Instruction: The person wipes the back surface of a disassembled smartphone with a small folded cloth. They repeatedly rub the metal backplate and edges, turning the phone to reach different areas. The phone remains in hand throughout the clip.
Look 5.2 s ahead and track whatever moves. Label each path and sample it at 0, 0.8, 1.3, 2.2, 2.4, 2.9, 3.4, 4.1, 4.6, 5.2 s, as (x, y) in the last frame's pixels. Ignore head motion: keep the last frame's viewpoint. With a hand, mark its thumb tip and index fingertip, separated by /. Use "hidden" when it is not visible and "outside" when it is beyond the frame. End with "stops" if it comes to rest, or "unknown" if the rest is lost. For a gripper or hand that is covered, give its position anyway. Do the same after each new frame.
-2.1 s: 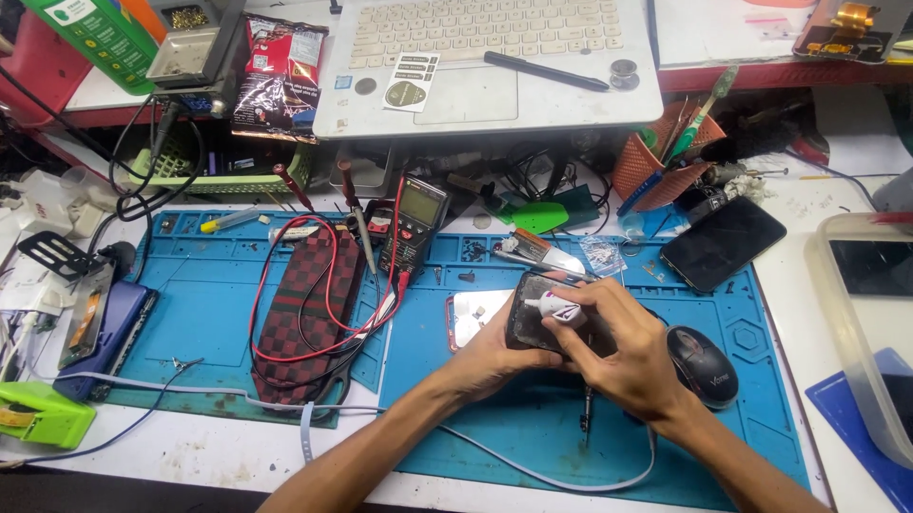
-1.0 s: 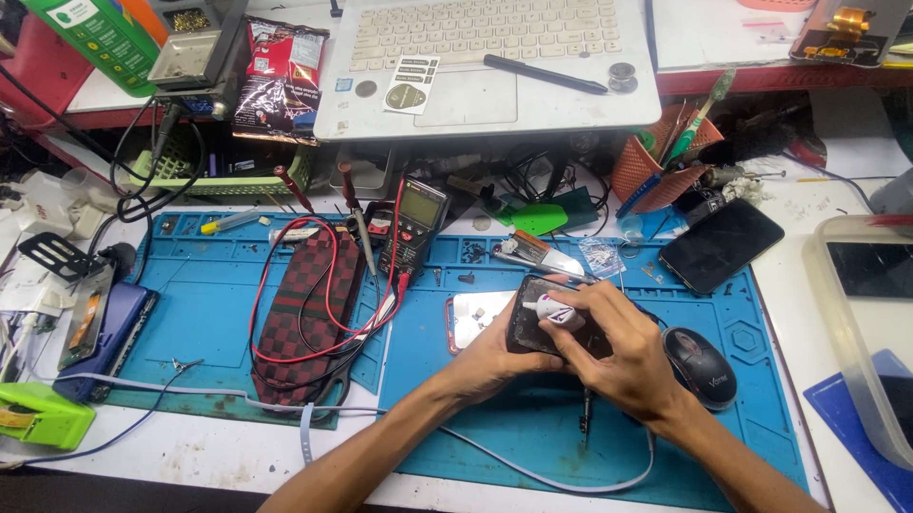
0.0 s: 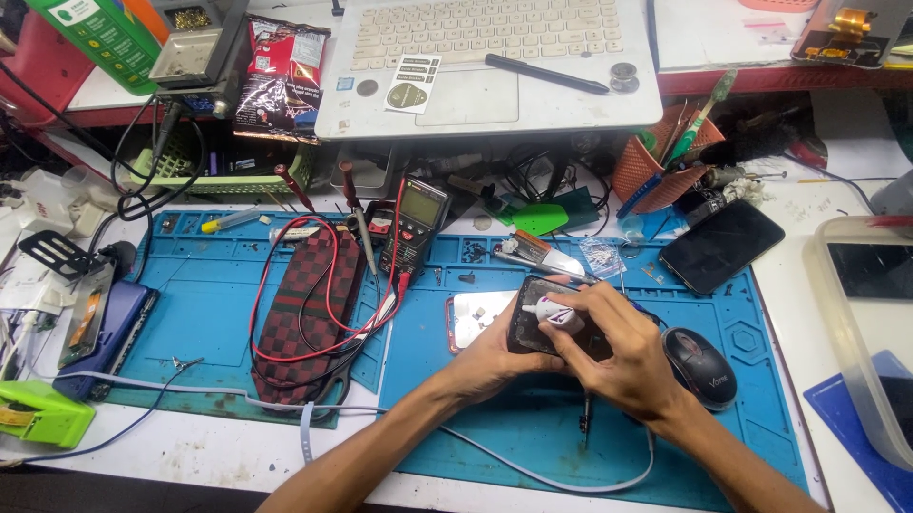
small white and purple glue tube: (552, 311) (553, 312) (552, 316) (547, 323) (546, 323) (543, 327) (545, 323) (540, 331) stops
right hand: (552, 329)/(549, 297) (549, 329)/(547, 297) (549, 333)/(549, 302) (545, 335)/(542, 305) (543, 337)/(541, 307) (543, 342)/(539, 314) (544, 340)/(542, 311) (541, 344)/(538, 322) stops

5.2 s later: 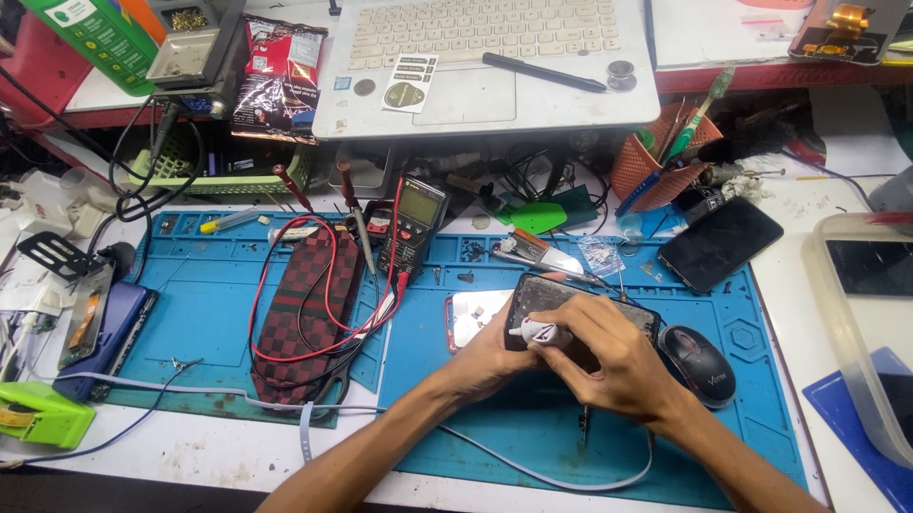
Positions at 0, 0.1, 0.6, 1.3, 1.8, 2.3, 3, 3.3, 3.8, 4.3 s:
small white and purple glue tube: (538, 332) (537, 332) (539, 332) (561, 303) (555, 309) (554, 308) (557, 305) stops
left hand: (557, 358)/(563, 272) (557, 358)/(564, 271) (553, 358)/(563, 276) (560, 367)/(561, 283) (561, 369)/(565, 284) (560, 370)/(567, 284) (563, 371)/(565, 283) (561, 371)/(565, 284) (561, 373)/(562, 290) (564, 374)/(565, 294)
right hand: (542, 349)/(533, 322) (541, 349)/(534, 321) (540, 353)/(538, 318) (556, 323)/(563, 287) (550, 333)/(554, 296) (550, 330)/(556, 295) (553, 329)/(557, 291) (554, 330)/(558, 293) (555, 325)/(559, 288) (556, 322)/(562, 288)

